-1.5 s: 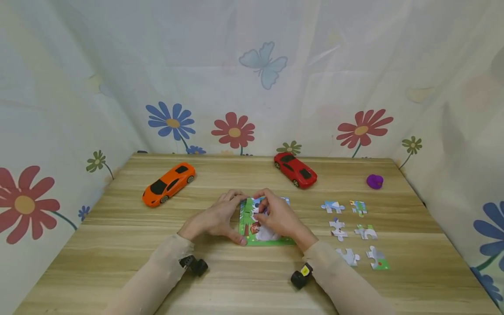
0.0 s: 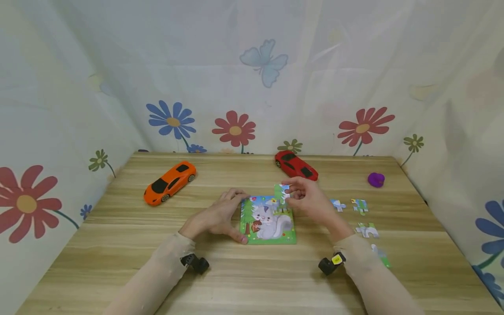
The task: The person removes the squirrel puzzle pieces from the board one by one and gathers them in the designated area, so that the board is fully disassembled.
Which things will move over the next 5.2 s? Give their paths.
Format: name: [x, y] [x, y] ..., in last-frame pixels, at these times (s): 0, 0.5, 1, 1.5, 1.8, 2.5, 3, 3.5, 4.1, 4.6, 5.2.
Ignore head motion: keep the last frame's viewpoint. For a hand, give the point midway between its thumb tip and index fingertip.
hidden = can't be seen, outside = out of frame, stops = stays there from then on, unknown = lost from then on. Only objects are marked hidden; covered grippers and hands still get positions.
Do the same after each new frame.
green and blue corner puzzle piece with treetop and squirrel ear: [281, 192] [302, 192] [307, 197] [306, 204] stops
right hand: [278, 192] [298, 191] [303, 196] [302, 202] [301, 202] [301, 203] [302, 203] [302, 203] [293, 185] [269, 185] [253, 201]

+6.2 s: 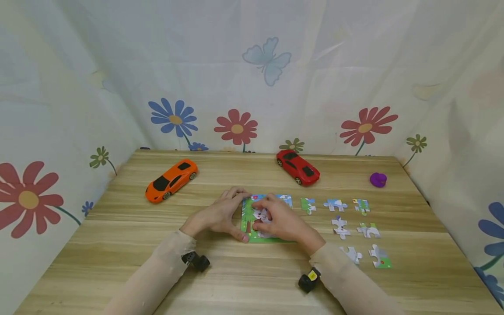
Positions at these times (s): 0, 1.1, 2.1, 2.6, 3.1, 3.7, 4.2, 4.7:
green and white edge puzzle piece with tree and squirrel cheek: [253, 214] [255, 213] [276, 186] [297, 182] [314, 203] [315, 223] stops
right hand: [247, 215] [246, 214] [267, 185] [288, 184] [306, 201] [304, 221] stops

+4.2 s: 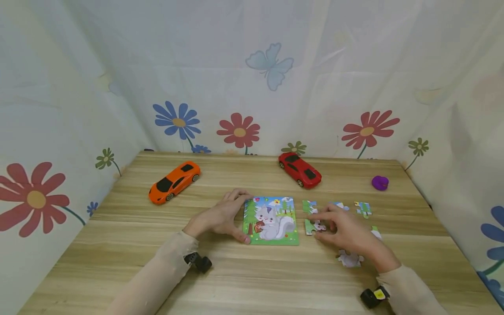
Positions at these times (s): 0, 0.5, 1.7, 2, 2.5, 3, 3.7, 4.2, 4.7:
right hand: [305, 225] [305, 226] [297, 210] [283, 203] [265, 203] [259, 216] [255, 223] [254, 227] [253, 227]

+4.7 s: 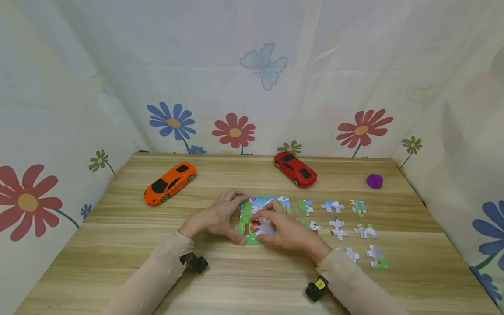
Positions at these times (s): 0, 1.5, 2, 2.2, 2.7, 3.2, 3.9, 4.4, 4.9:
green corner puzzle piece with tree trunk and acorn: [253, 229] [252, 229] [252, 228] [252, 228] [255, 224] [278, 199] [308, 209] [313, 235] [312, 253]
right hand: [249, 227] [247, 227] [246, 228] [246, 228] [250, 221] [273, 198] [302, 207] [307, 233] [306, 250]

